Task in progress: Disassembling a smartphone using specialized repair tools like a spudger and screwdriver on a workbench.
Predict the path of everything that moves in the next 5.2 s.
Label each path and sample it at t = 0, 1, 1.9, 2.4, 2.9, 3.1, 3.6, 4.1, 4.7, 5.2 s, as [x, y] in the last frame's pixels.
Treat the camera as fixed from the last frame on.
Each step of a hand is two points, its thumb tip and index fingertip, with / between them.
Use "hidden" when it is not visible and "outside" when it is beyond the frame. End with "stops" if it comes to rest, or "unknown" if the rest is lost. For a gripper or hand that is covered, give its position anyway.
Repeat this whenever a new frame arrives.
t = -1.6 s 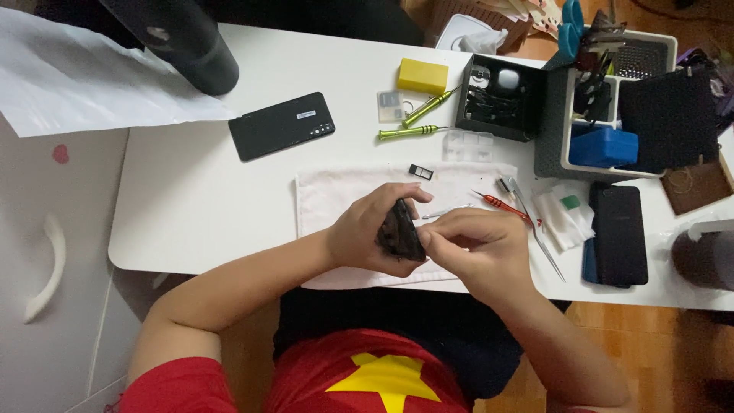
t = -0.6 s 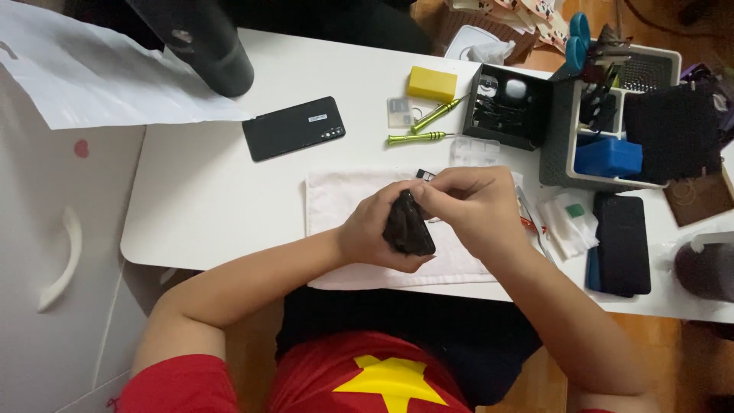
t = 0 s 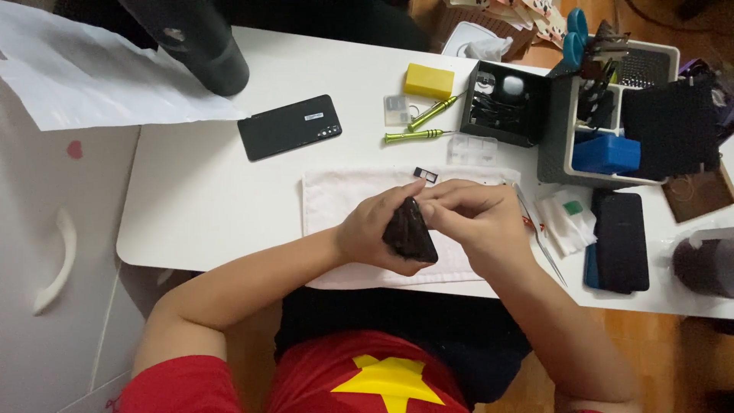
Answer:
black smartphone without back cover: [409, 232] [410, 235] [412, 214] [405, 203] [395, 194] [394, 193] [390, 189] [386, 186] stops
left hand: [429, 265]/[420, 181] [428, 268]/[427, 182] [429, 258]/[419, 155] [413, 249]/[416, 151] [409, 227]/[410, 145] [408, 222]/[407, 143] [414, 217]/[404, 138] [409, 199]/[401, 133] [395, 164]/[368, 107] [392, 150]/[381, 121]
right hand: [421, 211]/[422, 210] [433, 245]/[429, 210] [439, 244]/[437, 215] [415, 236]/[423, 205] [401, 231]/[411, 196] [395, 237]/[407, 195] [390, 239]/[396, 195] [387, 245]/[388, 201] [389, 245]/[389, 218] [393, 242]/[391, 226]

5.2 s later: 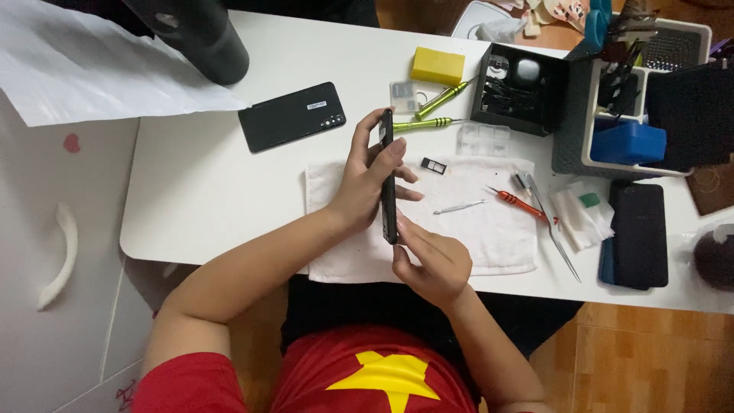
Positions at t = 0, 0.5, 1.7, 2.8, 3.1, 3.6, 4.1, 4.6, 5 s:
black smartphone without back cover: [389, 179] [384, 175] [460, 204] [459, 208] [457, 201] [457, 199] [454, 196] [449, 203] [447, 207]
left hand: [399, 141]/[387, 109] [392, 135]/[379, 110] [433, 193]/[441, 213] [468, 251]/[472, 163] [463, 244]/[479, 158] [454, 242]/[479, 162] [443, 237]/[472, 160] [439, 243]/[473, 170] [439, 240]/[473, 169]
right hand: [400, 237]/[398, 221] [396, 234]/[392, 219] [499, 213]/[461, 162] [481, 208]/[501, 174] [475, 203]/[487, 187] [498, 177]/[483, 181] [454, 212]/[470, 194] [434, 225]/[458, 213] [424, 229]/[454, 223]

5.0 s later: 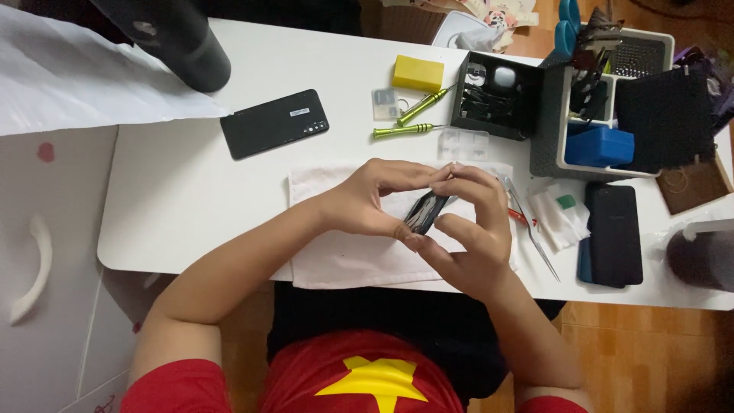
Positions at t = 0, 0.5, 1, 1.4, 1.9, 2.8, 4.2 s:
left hand: [421, 243]/[451, 173] [418, 242]/[448, 159] [423, 247]/[451, 153] [422, 247]/[450, 147] [422, 249]/[449, 133] [421, 248]/[451, 144] [433, 277]/[452, 183]
right hand: [405, 232]/[434, 226] [402, 225]/[420, 237] [420, 226]/[437, 220] [405, 234]/[437, 232] [405, 240]/[443, 211] [414, 229]/[451, 198] [413, 238]/[429, 233]

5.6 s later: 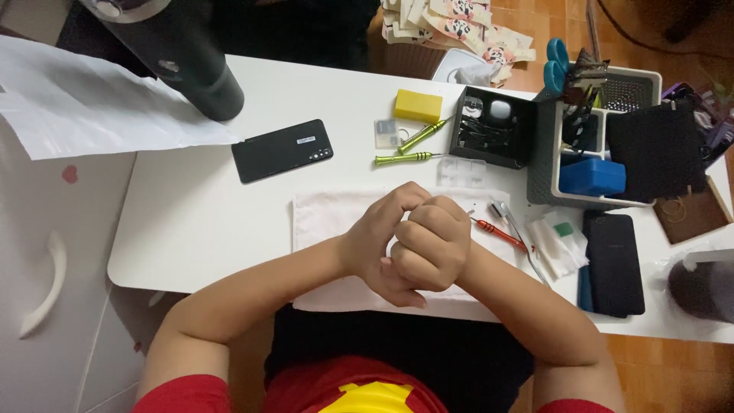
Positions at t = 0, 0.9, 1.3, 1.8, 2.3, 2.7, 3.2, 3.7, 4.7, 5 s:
black smartphone without back cover: hidden [398, 239] [396, 237] [397, 233] [391, 237] [384, 233] [384, 234] [383, 239] [380, 247] [370, 248]
left hand: [439, 297]/[414, 245] [426, 289]/[416, 208] [419, 286]/[413, 208] [412, 302]/[409, 204] [408, 210]/[402, 175] [398, 161]/[389, 182] [376, 139]/[384, 193] [385, 145]/[398, 209] [417, 179]/[411, 229] [414, 174]/[416, 216]
right hand: [398, 247]/[405, 258] [397, 257]/[407, 243] [402, 281]/[395, 265] [518, 207]/[516, 209] [419, 278]/[417, 259] [388, 291]/[386, 281] [413, 294]/[408, 281] [404, 299]/[398, 287] [356, 326]/[325, 306] [342, 316]/[319, 298]

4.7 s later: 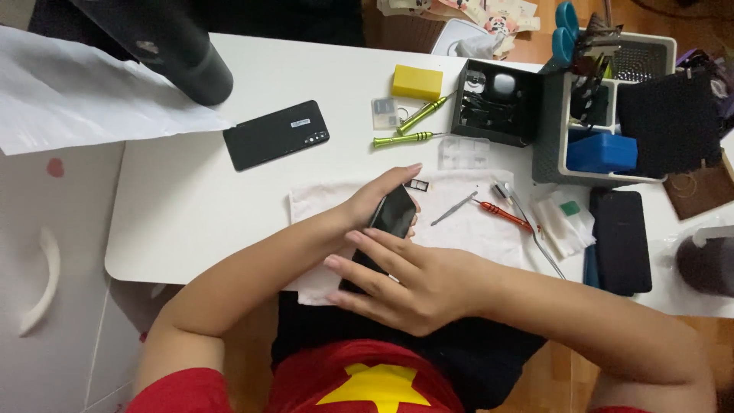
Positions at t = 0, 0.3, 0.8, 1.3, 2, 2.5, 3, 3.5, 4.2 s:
black smartphone without back cover: [382, 233] [372, 235] [416, 189] [416, 196] [416, 205] [416, 208] [412, 205] [418, 216] [420, 225]
left hand: [419, 161]/[414, 214] [417, 155]/[418, 199] [431, 242]/[423, 141] [428, 238]/[427, 165] [428, 245]/[417, 174] [428, 253]/[420, 177] [430, 241]/[411, 175] [443, 250]/[415, 189] [448, 264]/[417, 202]
right hand: [359, 315]/[327, 296] [344, 305]/[320, 288] [423, 200]/[437, 135] [433, 192]/[437, 134] [439, 201]/[426, 160] [454, 206]/[430, 172] [431, 222]/[418, 160] [432, 210]/[417, 174] [429, 211]/[421, 199]

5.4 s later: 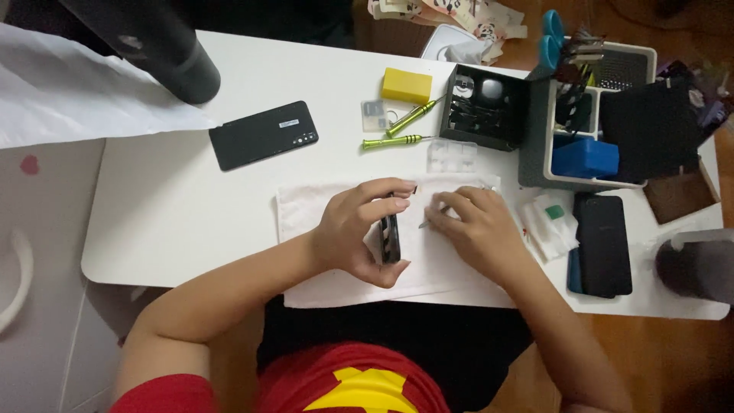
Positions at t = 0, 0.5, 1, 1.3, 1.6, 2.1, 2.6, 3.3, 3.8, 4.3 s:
black smartphone without back cover: [390, 233] [393, 233] [390, 233] [395, 232] [395, 234] [399, 232] [396, 225] [387, 203] stops
thin silver metal spudger: [438, 211] [450, 238] [470, 285] [457, 284] [460, 280] [462, 286] [458, 283] [446, 245] [439, 244] [439, 250]
left hand: [413, 264]/[408, 206] [419, 272]/[409, 213] [416, 270]/[404, 206] [419, 271]/[407, 204] [421, 273]/[406, 206] [421, 274]/[406, 212] [423, 259]/[398, 200] [406, 207]/[380, 146] [399, 190]/[371, 140] [404, 200]/[371, 148]
right hand: [439, 217]/[434, 220] [496, 309]/[471, 306] [495, 295]/[429, 266] [447, 285]/[426, 258] [453, 279]/[434, 257] [446, 279]/[438, 259] [446, 265]/[437, 251] [433, 232]/[415, 234] [417, 225]/[407, 218] [424, 238]/[419, 224]

